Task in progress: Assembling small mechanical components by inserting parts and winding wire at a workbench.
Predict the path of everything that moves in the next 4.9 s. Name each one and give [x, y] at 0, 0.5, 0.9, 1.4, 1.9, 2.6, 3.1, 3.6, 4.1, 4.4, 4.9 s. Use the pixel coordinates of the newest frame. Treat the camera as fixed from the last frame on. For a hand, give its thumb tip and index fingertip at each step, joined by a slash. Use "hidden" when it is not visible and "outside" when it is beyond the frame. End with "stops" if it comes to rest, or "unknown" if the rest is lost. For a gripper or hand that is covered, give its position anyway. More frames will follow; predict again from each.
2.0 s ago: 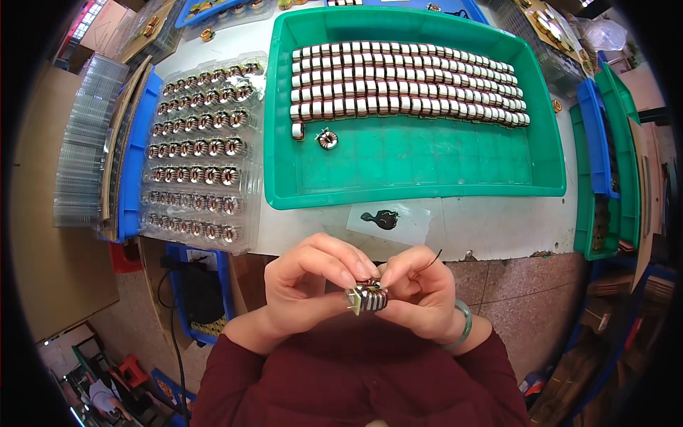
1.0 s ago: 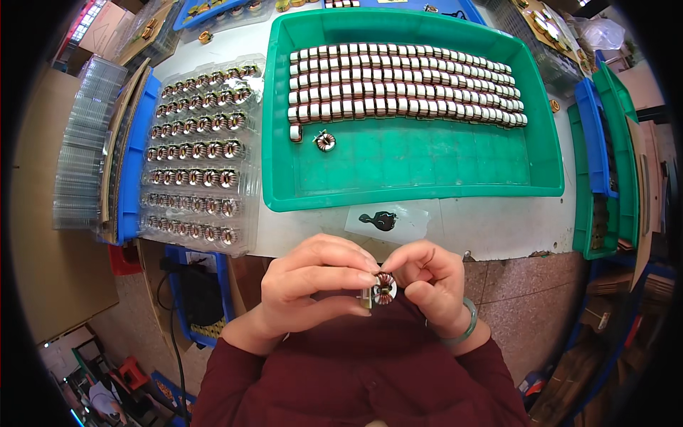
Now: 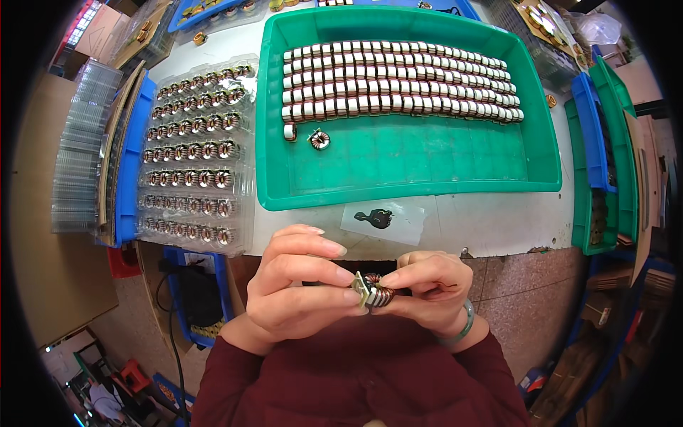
copper-wound toroidal coil with base: [371, 291] [362, 257] [195, 200] [138, 180] [141, 180] stops
copper-wound toroidal coil with base: [318, 139] [318, 139] [318, 139] [318, 139] [318, 139] [318, 139] [344, 180] [384, 244] [376, 287] [378, 297] [385, 296]
thin wire glue applicator: hidden hidden hidden [461, 242] [457, 235] [451, 226] [444, 226] hidden hidden hidden hidden
left hand: [362, 298]/[357, 298] [348, 256]/[346, 261] [196, 200]/[191, 203] [135, 172]/[135, 169] [143, 171]/[146, 167] [302, 139]/[304, 130] [325, 140]/[324, 136] [371, 253]/[388, 219] [363, 285]/[374, 274] [369, 298]/[374, 282] unknown
right hand: [371, 307]/[379, 282] [358, 273]/[374, 263] [408, 251]/[425, 245] [418, 242]/[428, 238] unknown

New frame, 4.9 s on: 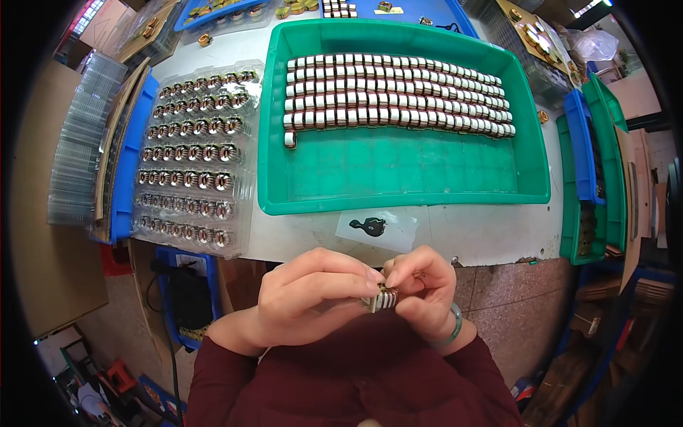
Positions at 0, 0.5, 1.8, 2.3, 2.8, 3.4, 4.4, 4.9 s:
copper-wound toroidal coil with base: [381, 298] [386, 292] [356, 274] [342, 272] [348, 270] [350, 278] [356, 303] [357, 301]
thin wire glue applicator: hidden [434, 318] hidden [394, 234] [393, 232] [405, 264] [385, 316] [385, 314]
right hand: [385, 303]/[392, 279] [378, 308]/[392, 286] [394, 271]/[406, 257] [398, 239]/[400, 236] [399, 237]/[402, 235] [399, 268]/[410, 264] [379, 313]/[390, 313] [380, 312]/[390, 312]

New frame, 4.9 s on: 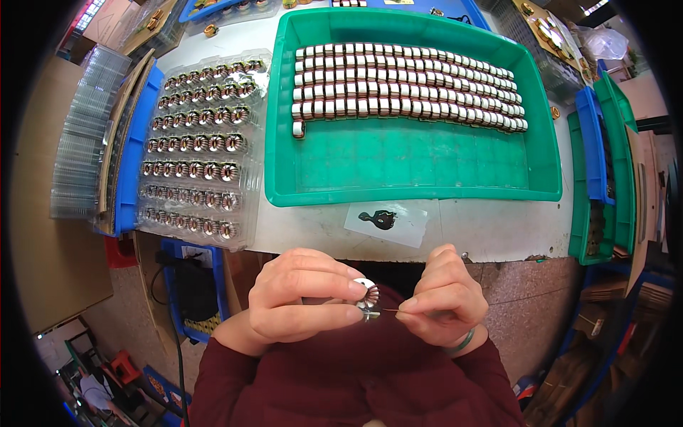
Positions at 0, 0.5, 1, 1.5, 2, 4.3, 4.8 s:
copper-wound toroidal coil with base: [366, 298] [366, 294] [352, 284] [352, 278] [355, 282] [371, 295] [371, 296]
thin wire glue applicator: [395, 311] [394, 306] [401, 227] [402, 232] [397, 229] hidden hidden
left hand: [358, 308]/[359, 312] [357, 305]/[361, 309] [348, 293]/[347, 297] [347, 283]/[338, 285] [351, 287]/[344, 291] [363, 299]/[355, 299] unknown
right hand: [389, 308]/[400, 309] [388, 303]/[399, 303] [406, 236]/[410, 238] [407, 239]/[411, 241] [404, 233]/[406, 234] unknown

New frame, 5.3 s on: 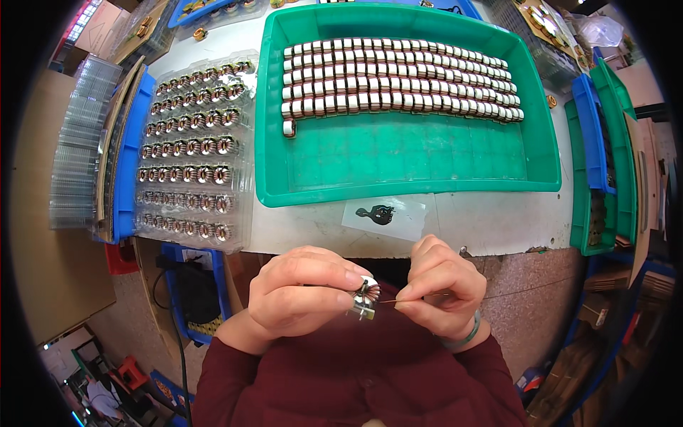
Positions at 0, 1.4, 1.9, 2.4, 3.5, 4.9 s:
copper-wound toroidal coil with base: [365, 296] [362, 296] [361, 294] [360, 291] [362, 289] [353, 271]
left hand: [358, 301]/[351, 300] [357, 301]/[343, 297] [357, 297]/[346, 295] [358, 296]/[347, 294] [358, 293]/[345, 294] [352, 284]/[322, 256]
right hand: [389, 304]/[400, 300] [388, 302]/[401, 297] [387, 296]/[399, 292] [390, 291]/[404, 291] [388, 300]/[405, 295] [417, 286]/[419, 274]

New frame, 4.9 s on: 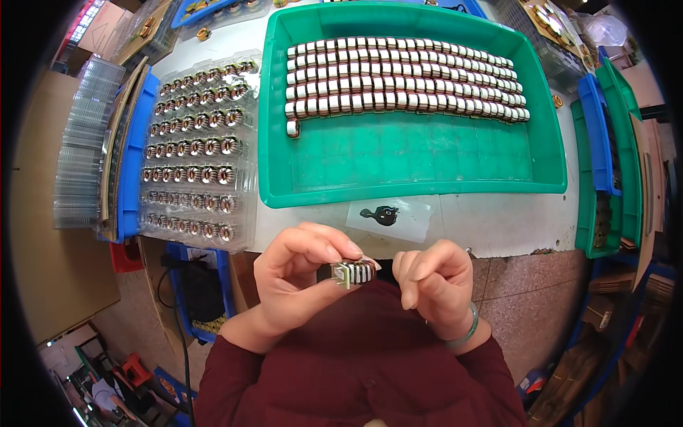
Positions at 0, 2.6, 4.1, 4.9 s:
copper-wound toroidal coil with base: [354, 273] hidden [366, 295] [364, 294]
right hand: [419, 288]/[421, 276] [386, 305]/[383, 303] [388, 300]/[386, 297] [387, 292]/[387, 285]

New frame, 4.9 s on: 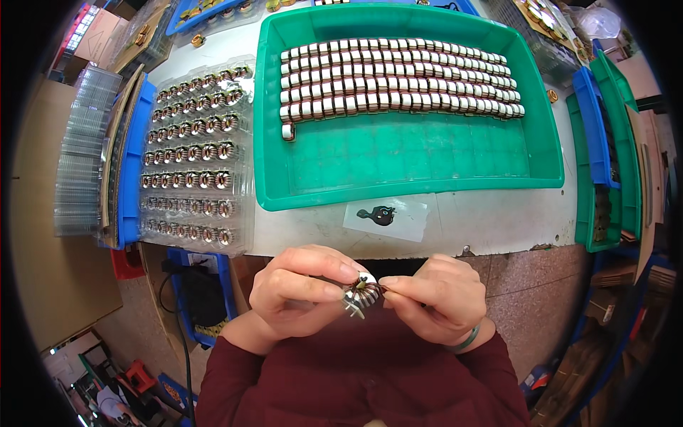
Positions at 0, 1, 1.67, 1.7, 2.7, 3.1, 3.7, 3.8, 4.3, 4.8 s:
copper-wound toroidal coil with base: [361, 294] [347, 293] [369, 294] [370, 294] [376, 289] [369, 298] [344, 259] [295, 241] hidden hidden
thin wire glue applicator: [384, 288] [407, 267] hidden hidden hidden [435, 322] hidden hidden hidden hidden
left hand: [356, 301]/[335, 296] [346, 300]/[318, 291] [363, 309]/[354, 279] [363, 309]/[355, 277] [358, 307]/[357, 283] [359, 308]/[353, 300] [334, 252]/[329, 249] [286, 228]/[278, 225] [182, 201]/[182, 198] [223, 200]/[220, 198]
right hand: [385, 291]/[384, 284] [388, 287]/[390, 271] [371, 305]/[381, 287] [372, 304]/[382, 286] [386, 305]/[385, 274] [375, 301]/[378, 288] [386, 284]/[398, 278] [403, 274]/[415, 265] [422, 238]/[422, 231] [427, 240]/[425, 233]

